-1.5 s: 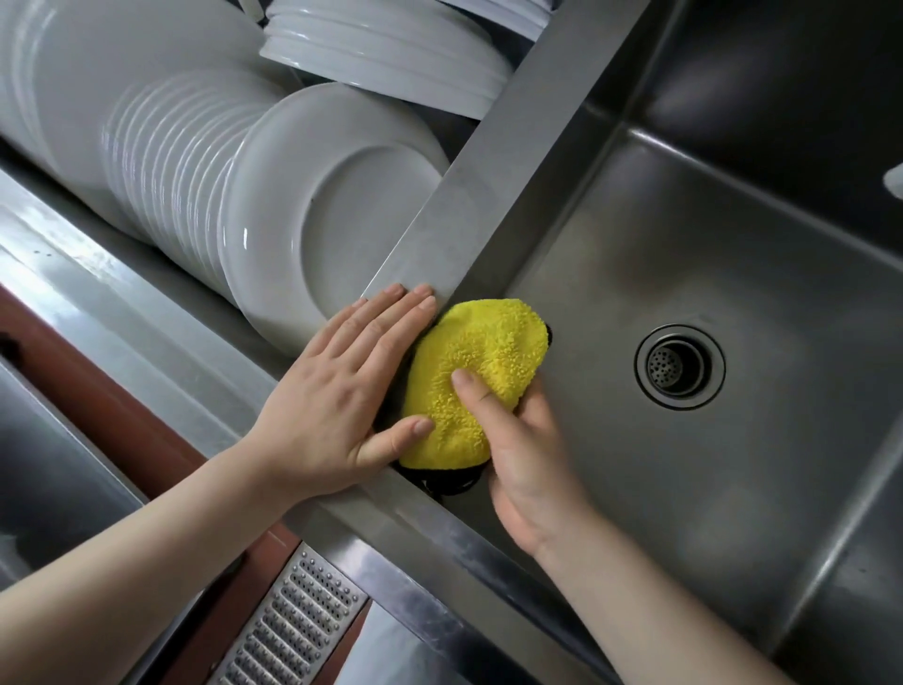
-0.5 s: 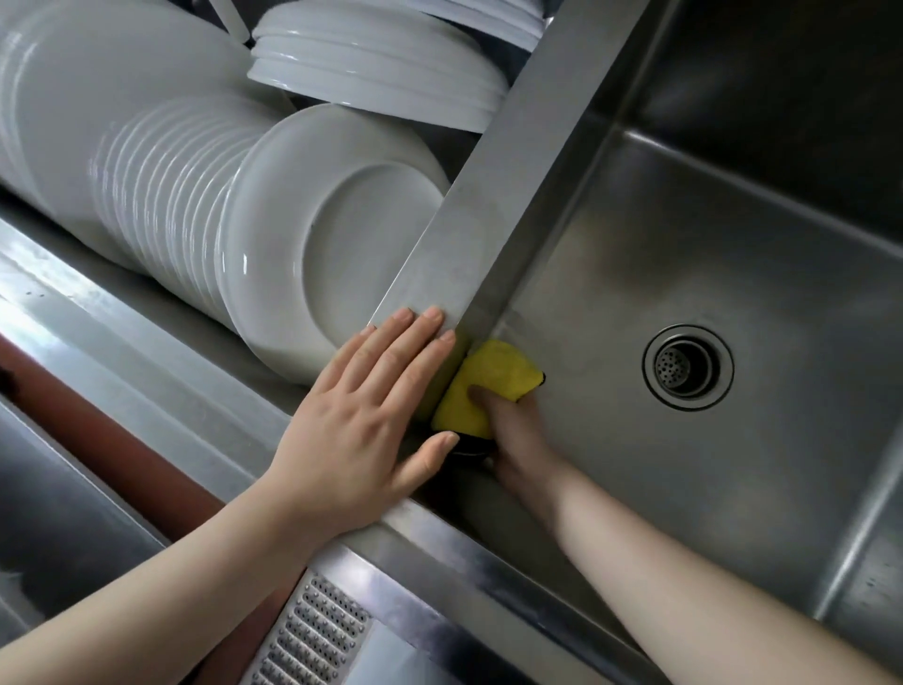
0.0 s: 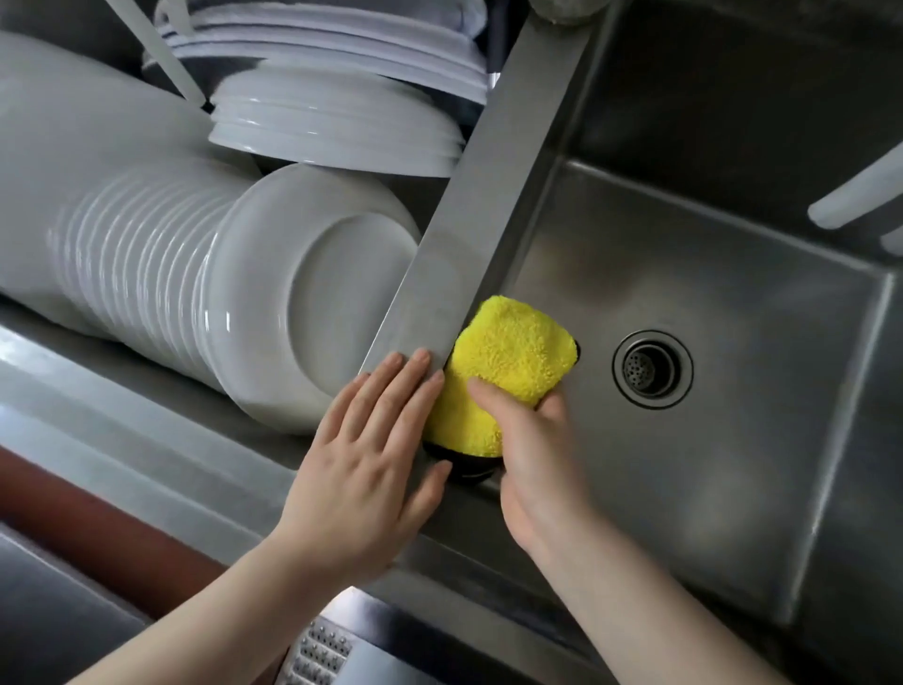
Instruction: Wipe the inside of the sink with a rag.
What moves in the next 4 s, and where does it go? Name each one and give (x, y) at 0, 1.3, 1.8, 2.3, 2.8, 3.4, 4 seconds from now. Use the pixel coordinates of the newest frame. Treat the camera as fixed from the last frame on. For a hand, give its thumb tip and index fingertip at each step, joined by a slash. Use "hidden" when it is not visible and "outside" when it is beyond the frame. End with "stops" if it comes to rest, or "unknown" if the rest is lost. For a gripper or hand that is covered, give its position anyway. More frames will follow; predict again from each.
yellow and black cleaning rag: (499, 379) (493, 363) (528, 296) (513, 303) (514, 314) (538, 261) (541, 243)
left hand: (446, 453)/(435, 369) (475, 269)/(494, 218) (474, 253)/(495, 218) (460, 266)/(492, 219) (460, 266)/(493, 219) (494, 226)/(497, 202) (522, 141)/(536, 105)
right hand: (465, 386)/(493, 352) (477, 359)/(504, 342) (516, 292)/(540, 263) (500, 301)/(517, 272) (504, 310)/(520, 296) (527, 253)/(545, 234) (530, 238)/(548, 218)

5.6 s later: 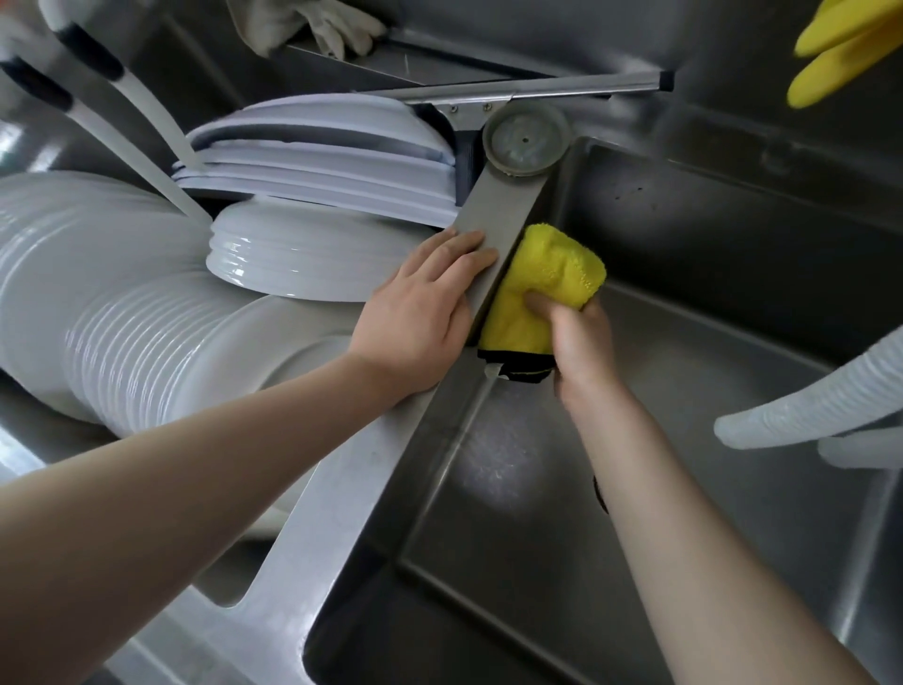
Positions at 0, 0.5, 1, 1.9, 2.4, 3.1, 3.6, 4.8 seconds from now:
yellow and black cleaning rag: (538, 297) (529, 331) (534, 314) (578, 230) (551, 288) (450, 490) (446, 555) (612, 209)
left hand: (460, 291)/(488, 251) (460, 295)/(487, 249) (461, 294)/(485, 249) (460, 295)/(484, 249) (457, 294)/(484, 250) (463, 290)/(486, 249) (466, 297)/(486, 252) (530, 247)/(544, 198)
right hand: (524, 296)/(541, 270) (520, 328)/(542, 311) (521, 306)/(539, 290) (561, 229)/(588, 204) (561, 310)/(570, 280) (458, 544)/(458, 515) (438, 556)/(436, 530) (589, 214)/(620, 197)

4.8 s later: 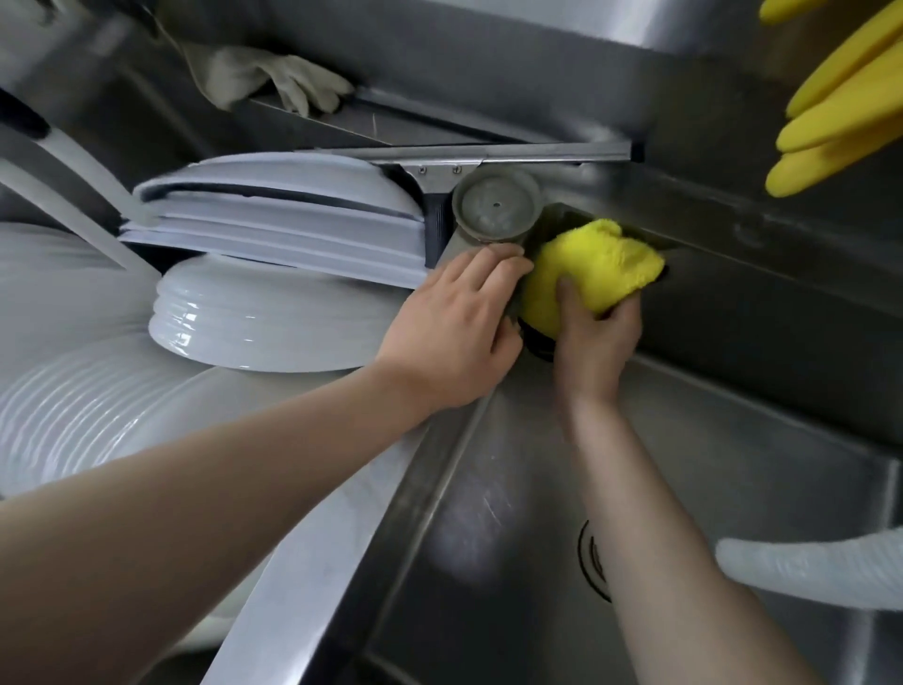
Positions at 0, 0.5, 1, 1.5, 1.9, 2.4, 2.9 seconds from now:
yellow and black cleaning rag: (587, 274) (555, 287) (553, 308) (570, 324) (589, 295) (615, 312) (614, 344)
left hand: (503, 319)/(517, 266) (500, 320)/(513, 281) (501, 321)/(514, 289) (500, 320)/(510, 302) (505, 321)/(506, 315) stops
right hand: (563, 280)/(595, 262) (534, 307)/(552, 286) (530, 318)/(576, 313) (547, 320)/(556, 313) (581, 285)/(584, 283) (601, 305)/(612, 292) (605, 340)/(613, 338)

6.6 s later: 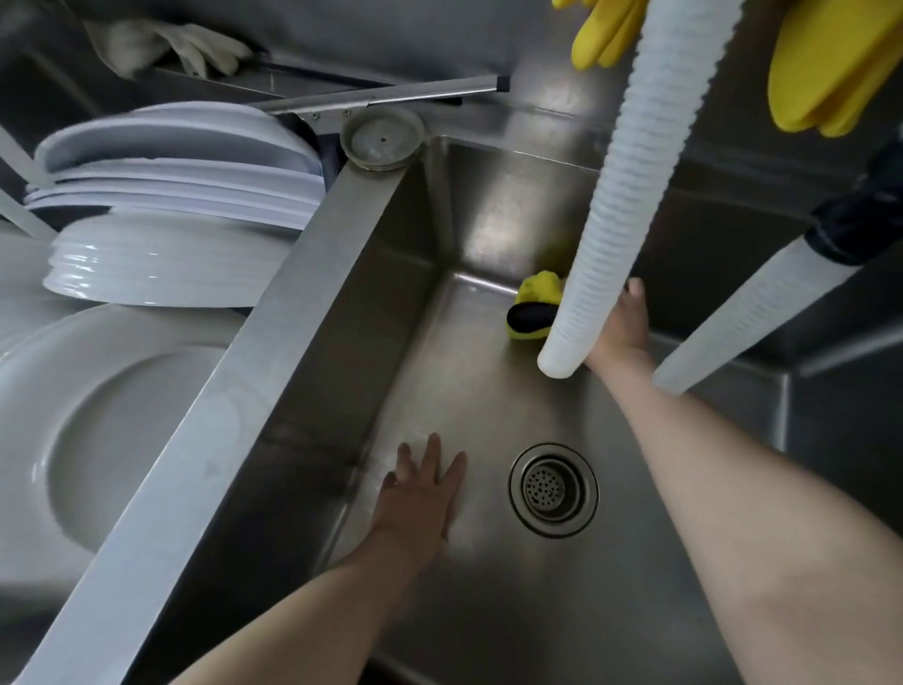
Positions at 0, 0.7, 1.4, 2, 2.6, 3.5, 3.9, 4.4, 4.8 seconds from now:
yellow and black cleaning rag: (539, 306) (612, 272) (592, 331) (635, 279) (728, 303) (724, 326) (845, 275) (795, 314) (734, 374)
left hand: (441, 531)/(461, 448) (443, 530)/(462, 447) (442, 525)/(460, 448) (524, 583)/(516, 485) (552, 609)/(530, 489) (549, 608)/(501, 485) stops
right hand: (587, 298)/(577, 286) (648, 292)/(637, 262) (625, 339)/(617, 318) (688, 296)/(710, 251) (766, 340)/(768, 288) (767, 347)/(762, 310) (870, 316)/(892, 263) (832, 358)/(842, 310) (781, 371)/(767, 357)

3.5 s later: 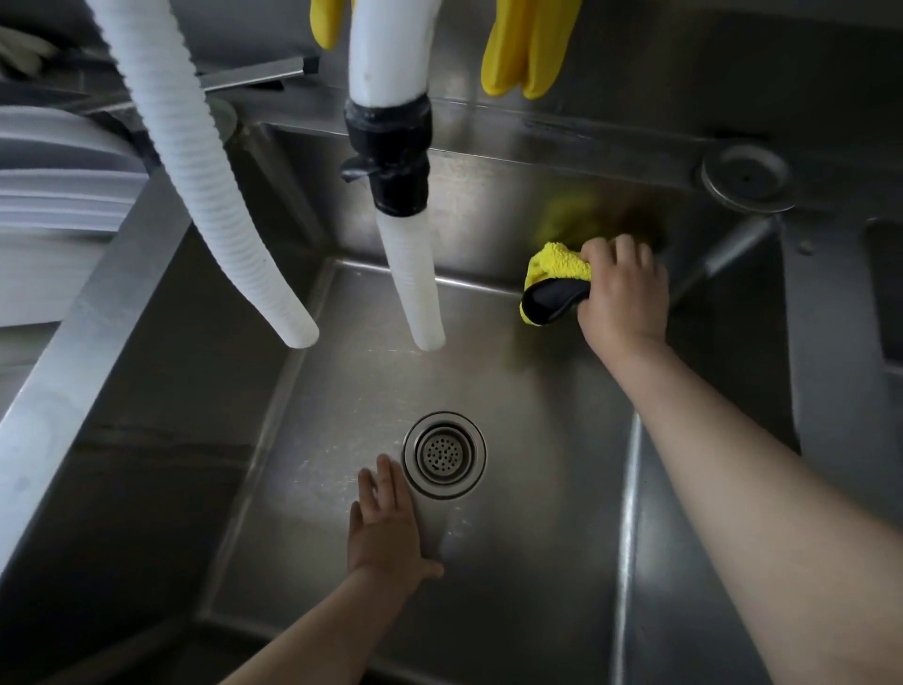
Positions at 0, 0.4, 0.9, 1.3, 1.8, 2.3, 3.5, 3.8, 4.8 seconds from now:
yellow and black cleaning rag: (557, 281) (608, 222) (606, 262) (580, 323) (581, 330) (608, 304) (561, 369) (581, 370) (606, 366)
left hand: (443, 563)/(388, 457) (444, 564)/(388, 458) (445, 562)/(389, 460) (446, 561)/(388, 460) (447, 560)/(385, 461) (447, 559)/(385, 461) (448, 560)/(387, 462) (441, 539)/(386, 462) (589, 359)/(596, 396)
right hand: (604, 295)/(595, 261) (652, 257)/(656, 207) (652, 298)/(650, 254) (624, 316)/(612, 305) (616, 323)/(601, 302) (660, 297)/(637, 265) (591, 370)/(578, 338) (659, 328)/(650, 319) (776, 306)/(824, 246)

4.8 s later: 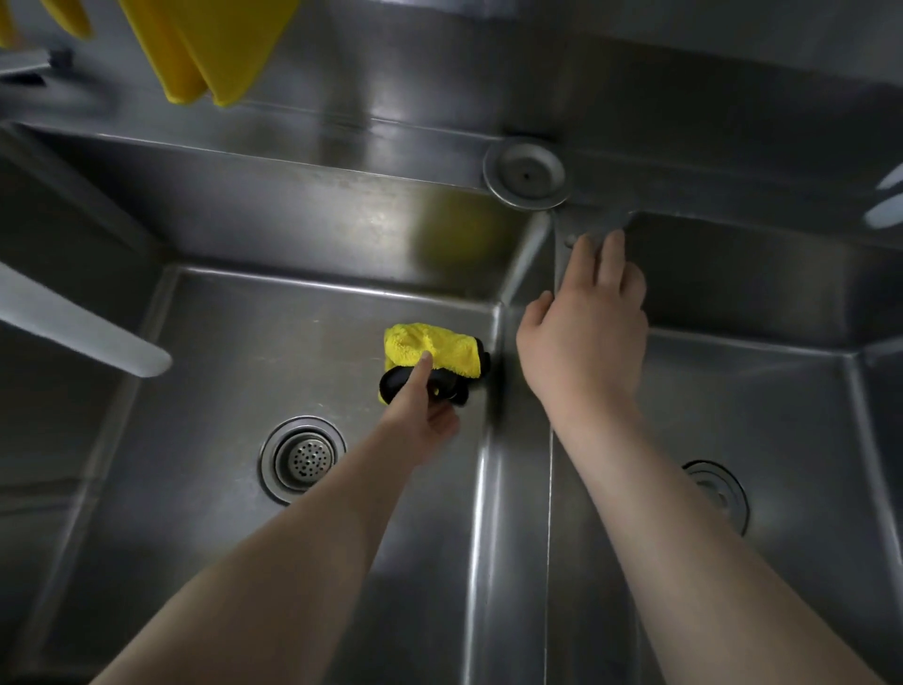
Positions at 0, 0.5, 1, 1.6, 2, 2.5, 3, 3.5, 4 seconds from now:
yellow and black cleaning rag: (432, 363) (404, 331) (385, 294) (469, 304) (494, 310) (502, 299) (513, 285) (509, 298) (493, 328)
left hand: (436, 354)/(446, 389) (408, 327)/(385, 332) (400, 306)/(363, 288) (490, 303)/(453, 292) (516, 310)/(481, 305) (516, 289)/(508, 277) (523, 270)/(517, 254) (526, 297)/(509, 266) (496, 336)/(483, 310)
right hand: (553, 298)/(591, 240) (548, 300)/(590, 240) (549, 305)/(587, 248) (548, 306)/(587, 247) (541, 298)/(587, 239) (540, 277)/(611, 224) (602, 273)/(638, 217) (576, 295)/(631, 252) (576, 297)/(630, 255)

